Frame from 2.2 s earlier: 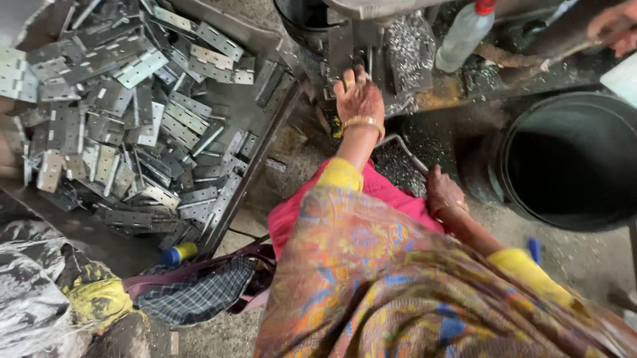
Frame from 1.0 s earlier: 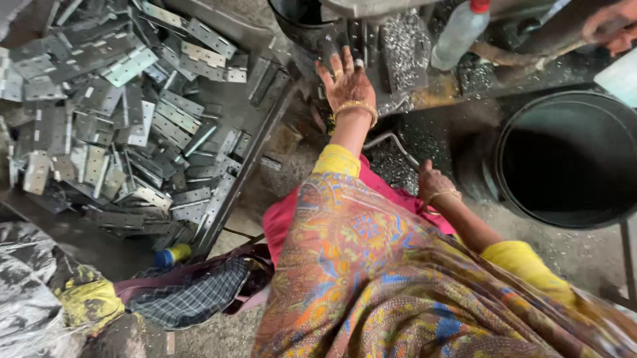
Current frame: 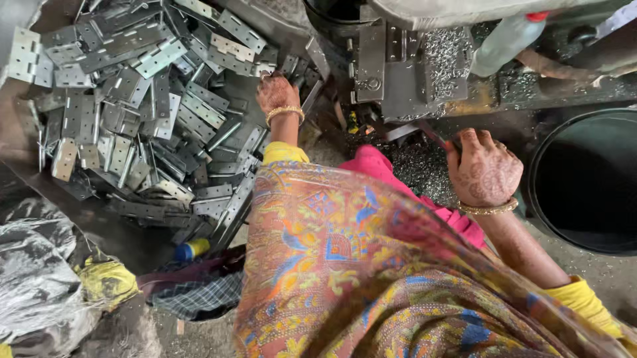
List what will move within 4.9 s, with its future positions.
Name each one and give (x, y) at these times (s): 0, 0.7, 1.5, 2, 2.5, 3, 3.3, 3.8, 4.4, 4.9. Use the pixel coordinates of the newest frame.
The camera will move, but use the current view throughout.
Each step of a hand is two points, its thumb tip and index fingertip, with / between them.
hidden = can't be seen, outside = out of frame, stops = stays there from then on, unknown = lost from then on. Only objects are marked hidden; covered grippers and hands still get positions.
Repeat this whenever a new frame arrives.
bent metal lever handle: (432, 132) (429, 126) (430, 148) (430, 155) (432, 154) (427, 155) (433, 142) (434, 143) (425, 153) (430, 154)
steel hinge: (289, 70) (376, 74) (404, 55) (397, 47) (404, 37) (395, 37) (423, 100) (402, 86) (397, 70) (399, 56)
left hand: (297, 85)/(277, 78) (366, 84)/(352, 64) (393, 99)/(392, 80) (394, 81)/(392, 72) (394, 71)/(397, 50) (390, 65)/(392, 41) (399, 116)/(401, 97) (397, 102)/(395, 93) (388, 86)/(386, 74) (390, 88)/(390, 78)
right hand: (449, 144)/(462, 137) (442, 140)/(456, 128) (444, 172)/(455, 170) (435, 178)/(450, 172) (436, 178)/(449, 172) (434, 182)/(446, 176) (438, 167)/(455, 155) (443, 164)/(455, 156) (448, 186)/(456, 178) (445, 174)/(451, 173)

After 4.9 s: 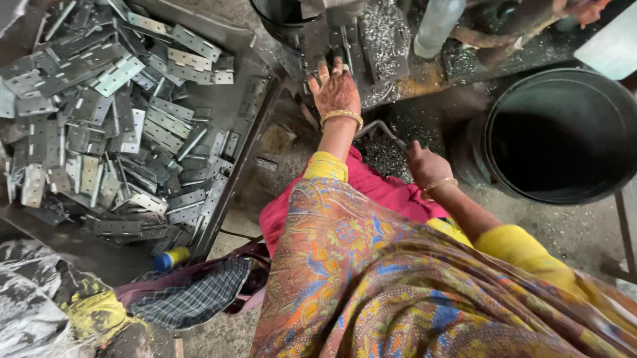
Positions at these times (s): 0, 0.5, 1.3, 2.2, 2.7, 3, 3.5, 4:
bent metal lever handle: (394, 138) (397, 143) (396, 143) (384, 120) (387, 125) (394, 140) (394, 138) (390, 136)
steel hinge: (341, 48) (346, 48) (341, 33) (336, 36) hidden hidden hidden hidden
steel hinge: (254, 97) (254, 97) (254, 97) (249, 100) (345, 74) (338, 55) (338, 50) (332, 45)
left hand: (344, 81)/(343, 72) (344, 76)/(343, 67) (345, 64)/(344, 46) (250, 111)/(235, 111) (367, 104)/(359, 88) (353, 81)/(344, 72) (347, 78)/(339, 63) (346, 84)/(343, 72)
right hand: (410, 155)/(416, 153) (409, 158)/(414, 153) (407, 161)/(413, 158) (400, 125)/(408, 122) (400, 147)/(412, 127) (406, 164)/(418, 154) (402, 158)/(414, 151) (393, 154)/(406, 149)

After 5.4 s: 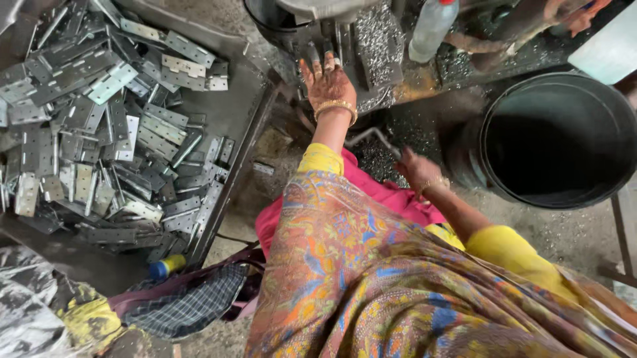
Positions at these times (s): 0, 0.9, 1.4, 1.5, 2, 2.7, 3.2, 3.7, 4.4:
bent metal lever handle: (388, 144) (385, 124) (386, 125) (387, 121) (392, 136) (392, 145) (390, 142) (391, 148) (378, 124)
steel hinge: (333, 42) (355, 81) (343, 66) (344, 74) (337, 59) (338, 51) (335, 39) (327, 42) (349, 46)
left hand: (339, 74)/(336, 62) (356, 111)/(350, 94) (348, 77)/(344, 69) (346, 93)/(339, 80) (342, 86)/(341, 79) (339, 83)/(339, 68) (341, 74)/(338, 58) (340, 74)/(335, 47) (243, 152)/(229, 143)
right hand: (394, 164)/(405, 157) (393, 144)/(409, 132) (394, 144)/(408, 131) (398, 143)/(411, 128) (396, 153)/(410, 150) (393, 162)/(408, 161) (393, 164)/(409, 159) (392, 169)/(406, 165) (405, 130)/(409, 128)

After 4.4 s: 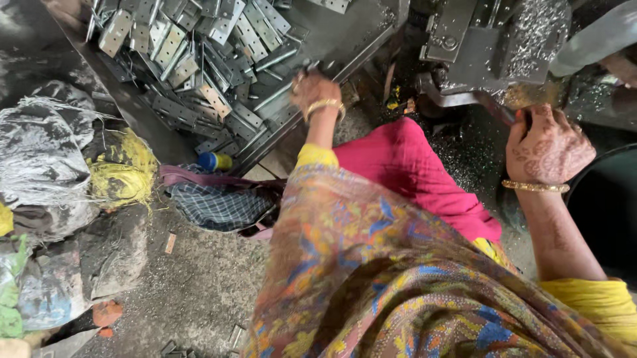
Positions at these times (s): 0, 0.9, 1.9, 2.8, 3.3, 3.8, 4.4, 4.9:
bent metal lever handle: (495, 107) (504, 110) (481, 129) (474, 136) (479, 140) (473, 141) (486, 136) (484, 136)
steel hinge: (311, 72) (349, 34) (481, 14) (480, 8) outside outside (489, 12) (480, 25)
left hand: (324, 82)/(314, 68) (348, 58)/(338, 39) (466, 50)/(470, 32) (464, 47)/(466, 33) (475, 29)/(482, 11) (472, 28)/(483, 1) (481, 62)/(483, 48) (475, 53)/(470, 45)
right hand: (524, 125)/(528, 125) (518, 125)/(529, 125) (479, 150)/(495, 160) (472, 155)/(485, 168) (471, 156)/(486, 164) (466, 161)/(481, 165) (479, 156)/(502, 152) (483, 159)/(500, 164)

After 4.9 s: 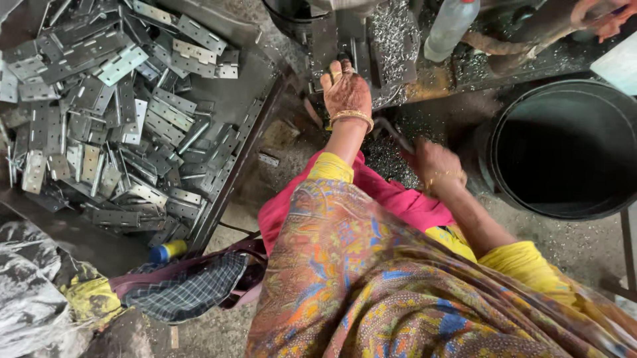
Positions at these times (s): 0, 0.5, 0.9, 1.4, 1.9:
bent metal lever handle: (397, 136) (398, 143) (399, 143) (402, 144) (393, 123)
steel hinge: (348, 55) (347, 40) (347, 29) (348, 26) hidden
left hand: (355, 77)/(349, 71) (350, 68)/(348, 56) (356, 76)/(352, 61) (355, 56)/(352, 38) (230, 145)/(216, 129)
right hand: (403, 157)/(421, 154) (401, 162)/(415, 161) (401, 160)/(416, 160) (402, 162)/(416, 164) (404, 134)/(420, 123)

